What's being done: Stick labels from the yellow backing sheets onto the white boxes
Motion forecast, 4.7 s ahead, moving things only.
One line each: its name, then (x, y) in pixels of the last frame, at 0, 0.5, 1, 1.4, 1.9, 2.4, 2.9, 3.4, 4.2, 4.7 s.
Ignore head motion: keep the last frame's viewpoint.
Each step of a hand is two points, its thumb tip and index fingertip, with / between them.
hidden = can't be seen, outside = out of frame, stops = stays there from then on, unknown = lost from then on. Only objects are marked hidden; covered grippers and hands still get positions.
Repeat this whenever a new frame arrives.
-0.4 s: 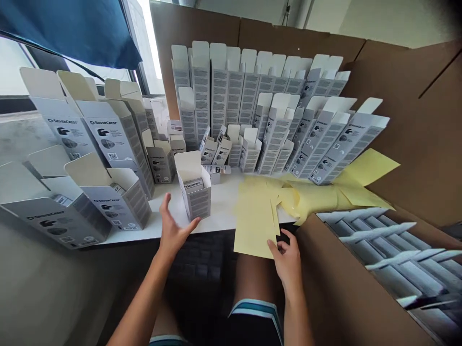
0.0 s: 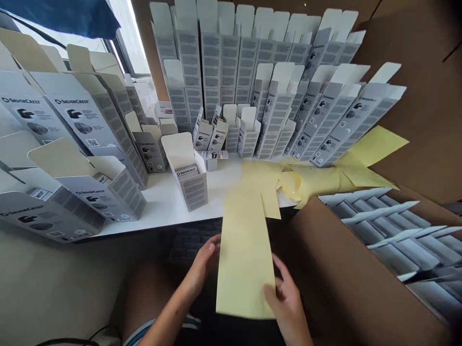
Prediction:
white SilverCrest box with open flap: (188, 177) (188, 177) (188, 177) (188, 177) (188, 177) (188, 177) (188, 177) (188, 177) (188, 177) (194, 197)
yellow label backing sheet: (245, 255) (226, 277) (204, 277) (211, 265) (218, 290) (217, 291) (258, 200) stops
left hand: (216, 243)/(224, 239) (220, 261)/(223, 252) (191, 258)/(183, 239) (199, 261)/(201, 257) (214, 272)/(217, 271) (209, 270)/(213, 273) (196, 264)/(200, 274) (202, 260)/(205, 271) (195, 213)/(172, 192) (195, 227)/(189, 198)
right hand: (261, 281)/(267, 256) (242, 269)/(237, 265) (214, 267)/(206, 266) (216, 262)/(211, 272) (217, 276)/(219, 292) (215, 277)/(218, 293) (268, 175)/(270, 167) (258, 171)/(259, 168) (232, 229)/(233, 235) (221, 244)/(220, 252)

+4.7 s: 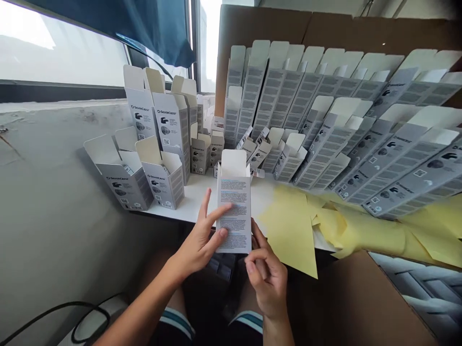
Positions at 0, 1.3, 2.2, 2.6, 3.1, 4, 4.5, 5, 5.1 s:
white SilverCrest box with open flap: (235, 207) (217, 205) (223, 208) (227, 214) (255, 221) (275, 160) (277, 156) stops
left hand: (227, 234)/(228, 205) (225, 247)/(224, 218) (223, 251)/(227, 222) (228, 260)/(228, 234) (237, 248)/(254, 236) (235, 223)/(237, 213) stops
right hand: (248, 260)/(245, 267) (236, 247)/(231, 247) (237, 251)/(230, 245) (233, 257)/(234, 244) (258, 247)/(259, 210) (271, 172)/(276, 165) (273, 172)/(281, 166) (258, 146)/(264, 139) (255, 145)/(259, 142)

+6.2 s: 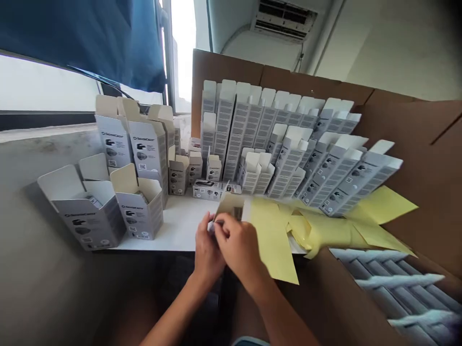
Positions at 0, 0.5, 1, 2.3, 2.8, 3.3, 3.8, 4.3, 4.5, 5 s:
white SilverCrest box with open flap: (230, 213) (208, 207) stops
yellow label backing sheet: (274, 240) (272, 241) (254, 284) (219, 303) (225, 313) (223, 315) (227, 321) (230, 339) (229, 339) (269, 264)
left hand: (231, 241)/(210, 214) (210, 224)/(196, 201) (223, 282)/(225, 276) (203, 299)/(204, 288) (211, 312)/(216, 298) (212, 320)/(216, 318) (223, 323)/(226, 313) (221, 321)/(225, 326) (221, 319)/(224, 328) (203, 294)/(205, 311)
right hand: (218, 221)/(215, 221) (283, 261)/(296, 251) (269, 320)/(275, 294) (229, 307)/(232, 329) (240, 291)/(237, 300) (240, 307)/(235, 305) (226, 322)/(233, 342) (228, 318)/(250, 344) (227, 317)/(249, 340) (287, 238)/(286, 245)

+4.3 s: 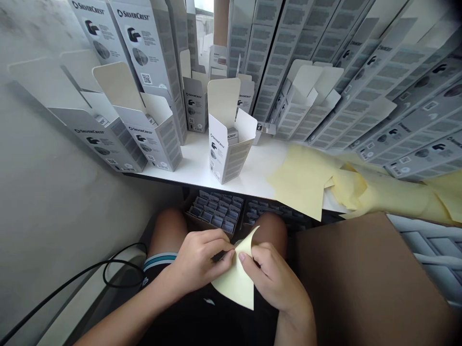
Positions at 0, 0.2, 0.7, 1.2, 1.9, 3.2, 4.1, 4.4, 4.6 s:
white SilverCrest box with open flap: (230, 138) (230, 138) (230, 138) (230, 138) (230, 138) (235, 166) (234, 171) (237, 175) (242, 166)
yellow label backing sheet: (239, 268) (238, 268) (295, 214) (297, 180) (292, 178) stops
left hand: (232, 250)/(235, 254) (232, 248)/(234, 255) (216, 225)/(217, 239) (231, 239)/(230, 250) (242, 211)/(244, 212) (240, 219)/(238, 182) (234, 218)/(237, 187) (236, 218)/(241, 191) (235, 206)/(246, 194)
right hand: (240, 250)/(260, 274) (239, 249)/(259, 271) (336, 191)/(327, 199) (328, 148)/(324, 140) (253, 211)/(250, 218) (260, 222)/(251, 220) (249, 244)/(242, 226) (250, 216)/(241, 220) (254, 212)/(250, 202)

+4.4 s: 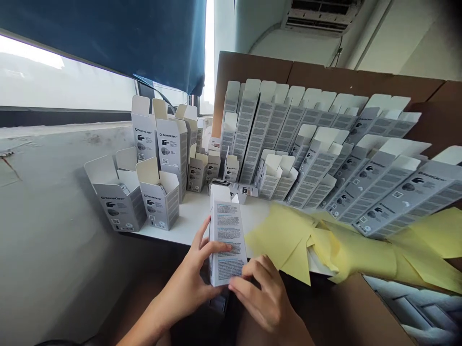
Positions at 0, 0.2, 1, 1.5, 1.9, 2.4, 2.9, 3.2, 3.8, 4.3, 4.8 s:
white SilverCrest box with open flap: (270, 178) (270, 178) (270, 178) (270, 178) (270, 178) (270, 178) (271, 173) (275, 185) (245, 198) (249, 209) (252, 212)
white SilverCrest box with open flap: (227, 239) (231, 232) (305, 160) (285, 143) (295, 143) (312, 143) (415, 198) (406, 214) (339, 173) (304, 150) (283, 136)
left hand: (227, 281)/(231, 252) (226, 269)/(235, 255) (234, 244)/(235, 226) (240, 245)/(236, 232) (241, 245)/(236, 232) (244, 231)/(248, 217) (275, 182)/(272, 177) (272, 190)/(272, 191) (240, 205)/(249, 201) (249, 229)/(230, 197) (246, 230)/(241, 207)
right hand: (238, 278)/(231, 282) (242, 274)/(238, 263) (289, 174)/(319, 170) (270, 157)/(295, 150) unknown

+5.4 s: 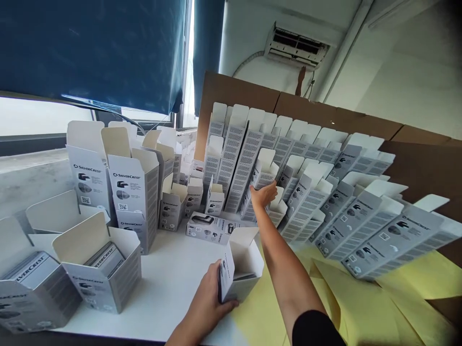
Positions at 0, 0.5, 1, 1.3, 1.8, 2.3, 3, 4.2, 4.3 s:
white SilverCrest box with open flap: (240, 268) (239, 269) (239, 268) (241, 268) (241, 268) (242, 270) (243, 270) (248, 258) (248, 258)
white SilverCrest box with open flap: (275, 210) (275, 210) (271, 212) (285, 200) (292, 173) (284, 172) (281, 175) stops
left hand: (233, 303)/(225, 260) (232, 301)/(226, 261) (234, 309)/(228, 263) (234, 308)/(227, 261) (235, 309)/(227, 263) (234, 309)/(228, 262) (235, 311)/(228, 263) (238, 309)/(231, 259) (240, 310)/(230, 259)
right hand: (252, 186)/(275, 181) (271, 198)/(281, 189) (272, 214)/(275, 211) (285, 208)/(286, 207) (294, 183)/(291, 182) (284, 181)/(281, 178) (280, 183)/(278, 180) (254, 254)/(257, 233) (253, 255)/(256, 234)

